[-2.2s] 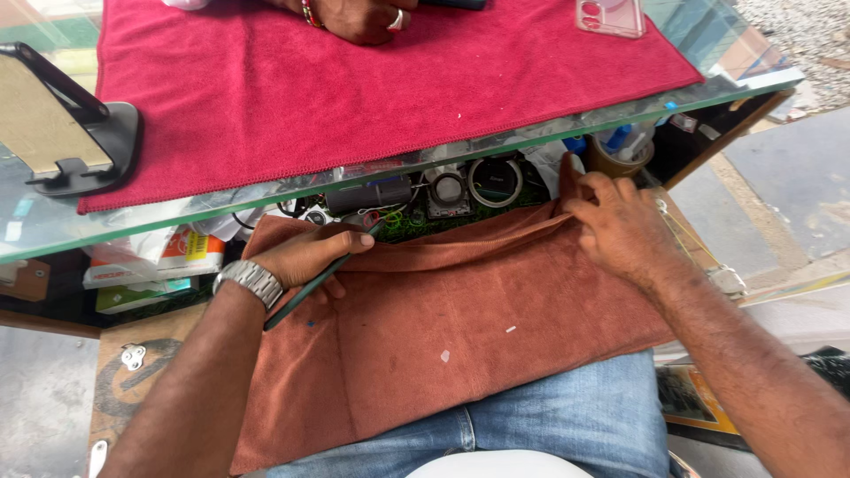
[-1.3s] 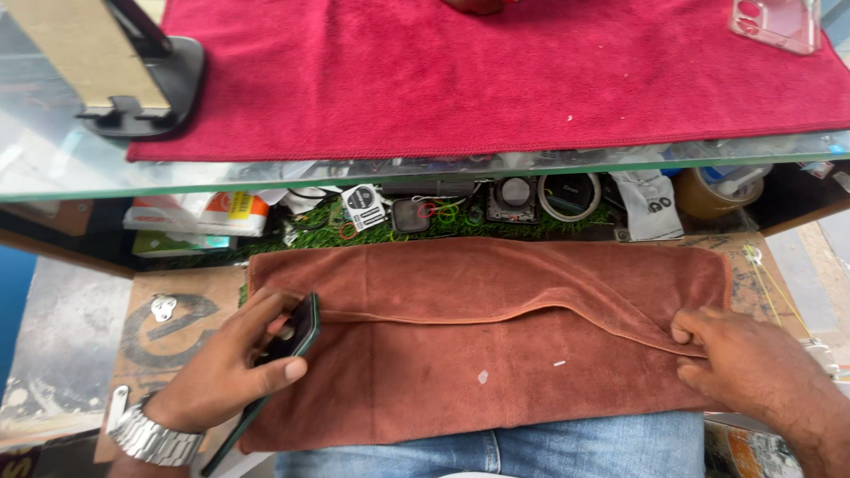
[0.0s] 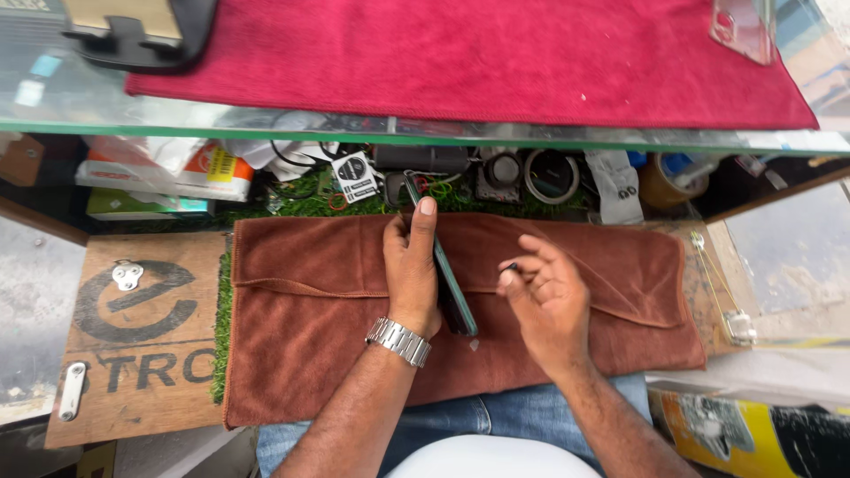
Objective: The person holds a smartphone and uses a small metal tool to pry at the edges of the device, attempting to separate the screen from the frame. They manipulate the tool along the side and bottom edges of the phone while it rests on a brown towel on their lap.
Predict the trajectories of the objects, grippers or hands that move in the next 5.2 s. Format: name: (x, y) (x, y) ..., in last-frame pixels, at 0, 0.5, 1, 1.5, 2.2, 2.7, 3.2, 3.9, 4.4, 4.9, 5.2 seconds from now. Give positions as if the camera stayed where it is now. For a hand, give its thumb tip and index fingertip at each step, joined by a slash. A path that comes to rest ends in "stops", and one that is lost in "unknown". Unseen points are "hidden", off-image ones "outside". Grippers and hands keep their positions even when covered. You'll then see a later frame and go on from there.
black smartphone: (444, 266) (455, 265) (456, 264) (458, 264) (453, 267) (453, 263) (456, 264) (456, 269) (455, 268) (457, 260) (472, 272)
small SIM ejector pin: (511, 268) (501, 304) (499, 308) (496, 306) (486, 308) (487, 308) (491, 315) hidden hidden hidden hidden
left hand: (424, 202)/(428, 212) (453, 217)/(428, 209) (459, 215)/(426, 207) (461, 216)/(424, 208) (445, 216)/(418, 210) (448, 216)/(416, 209) (451, 217)/(417, 209) (454, 218)/(420, 213) (452, 220)/(420, 216) (477, 225)/(414, 209) (510, 250)/(429, 209)
right hand: (511, 275)/(518, 248) (507, 312)/(500, 296) (502, 319)/(498, 299) (499, 318)/(495, 300) (653, 383)/(758, 304) (538, 306)/(576, 230) (499, 321)/(509, 301) (507, 232)/(497, 219) (509, 269)/(502, 258) (505, 318)/(502, 294) (505, 335)/(509, 296)

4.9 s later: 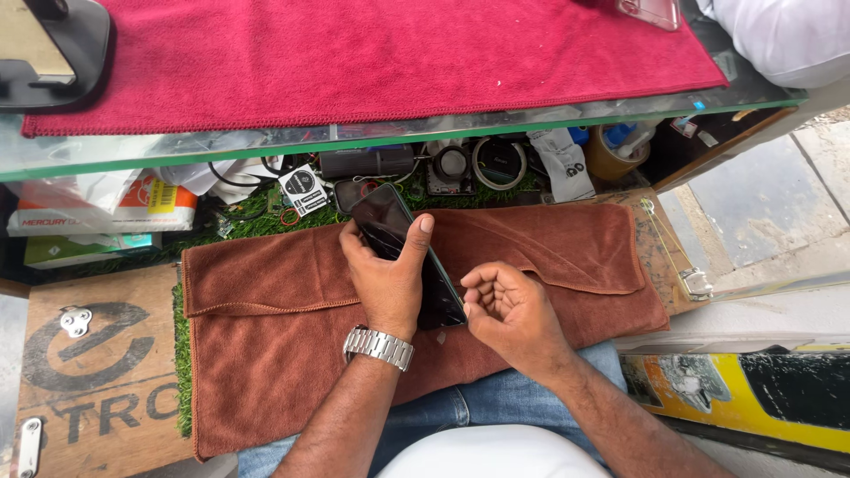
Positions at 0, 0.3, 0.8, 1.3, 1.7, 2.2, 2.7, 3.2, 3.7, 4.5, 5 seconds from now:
black smartphone: (414, 259) (430, 269) (427, 267) (558, 352) (655, 416) (611, 313) (461, 349) (461, 349) (461, 349) (447, 327) (460, 305)
brown towel: (425, 332) (425, 332) (425, 332) (425, 332) (401, 313) (412, 322) (425, 307) (418, 313) (413, 283) stops
left hand: (427, 222)/(369, 215) (464, 243)/(382, 213) (445, 228)/(391, 216) (423, 288)/(401, 257) (340, 334)/(335, 288) (339, 297)/(341, 273) (320, 251)/(312, 237) (272, 250)/(267, 225) (244, 146)/(221, 126) (397, 259)/(384, 233) (383, 102)/(368, 87)
right hand: (469, 309)/(463, 287) (473, 326)/(472, 288) (441, 315)/(446, 290) unknown

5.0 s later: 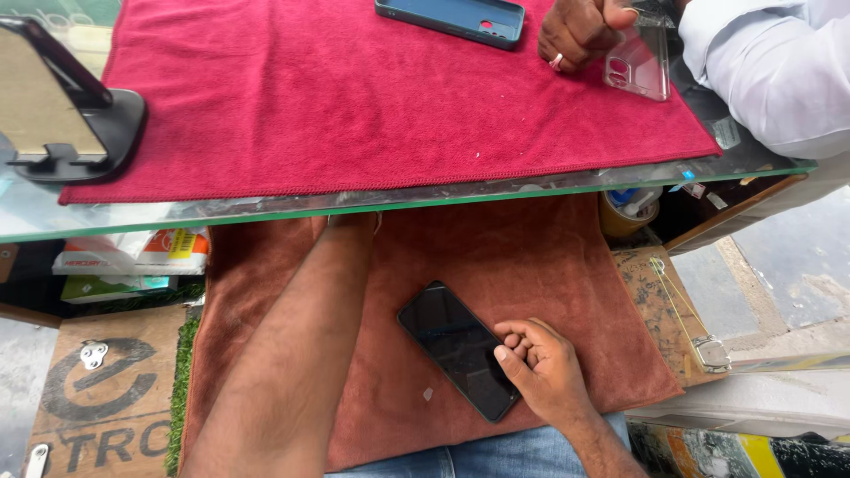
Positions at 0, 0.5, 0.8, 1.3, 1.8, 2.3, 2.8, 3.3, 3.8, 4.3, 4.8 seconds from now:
black smartphone: (461, 349) (458, 346) (457, 345) (451, 335) (392, 291) (385, 292) (385, 295) (402, 300) stops
SIM card tray: hidden hidden hidden hidden hidden hidden hidden hidden (444, 350) (452, 348) (466, 364)
left hand: (392, 157)/(379, 144) (403, 157)/(383, 137) (403, 159)/(377, 135) (382, 275)/(345, 250) (418, 282)/(367, 273) (401, 269)/(375, 267) (403, 274)/(378, 274) (433, 294)/(379, 285) stops
right hand: (497, 351)/(497, 333) (497, 343)/(495, 335) (493, 343)/(494, 327) (461, 341)/(451, 336) (430, 342)/(430, 353) outside (465, 310)/(463, 317) (439, 350)/(445, 337) (448, 350)/(444, 335) (461, 347)/(451, 341) (441, 279)/(438, 258)

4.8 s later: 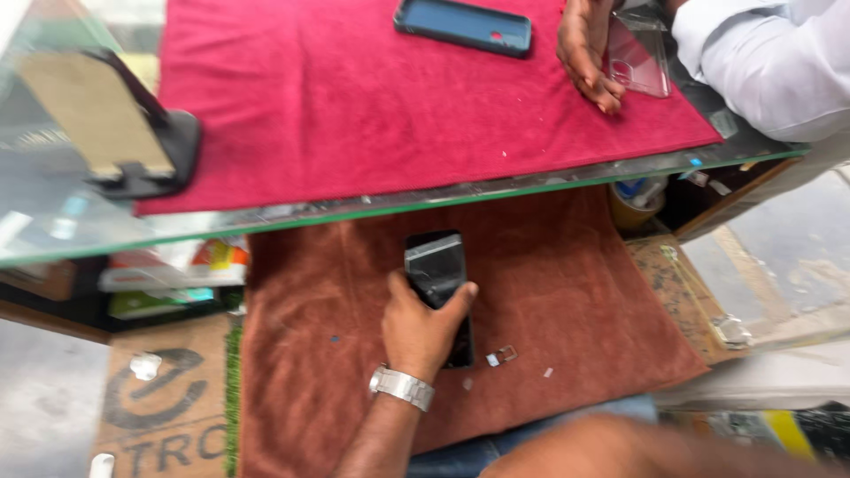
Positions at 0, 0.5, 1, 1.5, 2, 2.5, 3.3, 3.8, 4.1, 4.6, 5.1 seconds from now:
black smartphone: (440, 295) (452, 311) (470, 333) (453, 357) stops
brown towel: (452, 325) (452, 325) (452, 325) (466, 323) (455, 338) (456, 341) (455, 338) (440, 350) (428, 353) (435, 356) (457, 353)
small white card: hidden hidden hidden hidden (347, 301) (347, 301) (341, 307) (382, 256) stops
left hand: (473, 290)/(413, 284) (479, 300)/(427, 285) (460, 310)/(439, 303) (376, 248)/(345, 204) (399, 336)/(391, 315) (381, 343)/(360, 326) (326, 374)/(321, 357) (319, 377)/(313, 360) (321, 389)/(314, 370) (308, 389)/(306, 376) (387, 254)/(372, 218)

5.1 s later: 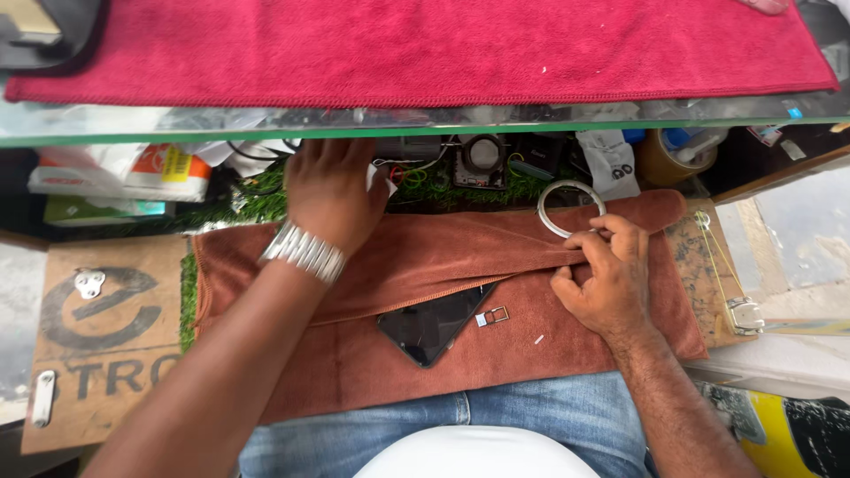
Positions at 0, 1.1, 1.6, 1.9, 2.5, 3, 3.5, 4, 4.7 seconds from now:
brown towel: (445, 308) (461, 311) (457, 314) (460, 316) (478, 311) (478, 311) (486, 315) stops
thin white tape ring: (571, 210) (571, 210) (571, 210) (571, 210) (571, 210) (571, 210) (584, 217) (568, 256) (550, 270)
dark gray power bank: (405, 147) (405, 147) (405, 147) (405, 147) (405, 147) (405, 147) (405, 147) (298, 164) (294, 170)
left hand: (381, 183)/(369, 134) (358, 130)/(348, 112) (304, 158)/(290, 124) (425, 150)/(428, 125) (453, 131)/(444, 118) (452, 120)/(439, 115) (463, 107)/(436, 89) (435, 121)/(427, 112) (439, 118)/(433, 101)
right hand: (566, 269)/(571, 247) (570, 267)/(576, 248) (569, 269)/(577, 249) (567, 270)/(577, 250) (569, 272)/(577, 250) (569, 271)/(577, 251) (578, 270)/(589, 251) (597, 282)/(617, 273) (579, 275)/(595, 260)

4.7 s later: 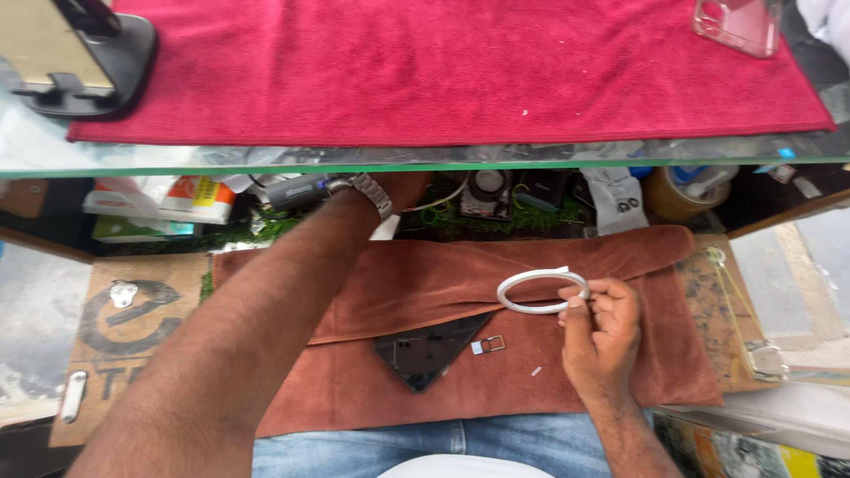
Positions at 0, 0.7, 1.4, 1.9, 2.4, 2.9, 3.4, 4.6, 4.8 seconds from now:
black smartphone: (428, 348) (428, 348) (428, 348) (428, 348) (428, 348) (428, 348) (428, 348) (468, 314) (476, 330)
brown towel: (465, 332) (465, 332) (434, 334) (436, 334) (430, 336) (408, 309) (410, 308) (425, 344) (425, 344)
small white card: (385, 228) (385, 228) (415, 178) (375, 225) (398, 188) (446, 177) stops
flat metal pry tool: hidden (251, 275) (286, 336) (292, 338) (289, 345) hidden hidden (551, 335) (582, 323)
left hand: (439, 143)/(435, 127) (237, 281)/(256, 299) (297, 352)/(285, 310) (300, 351)/(286, 313) (297, 349)/(284, 327) (276, 186)/(277, 156) (293, 156)/(285, 131) (475, 366)/(438, 263) (492, 376)/(452, 263)
right hand: (573, 297)/(589, 282) (467, 216)/(470, 201) (420, 187)/(421, 181) (380, 240)/(383, 206) (393, 211)/(408, 185) (540, 245)/(549, 222) (593, 182)/(636, 154) (559, 347)/(556, 336) (582, 343)/(574, 317)

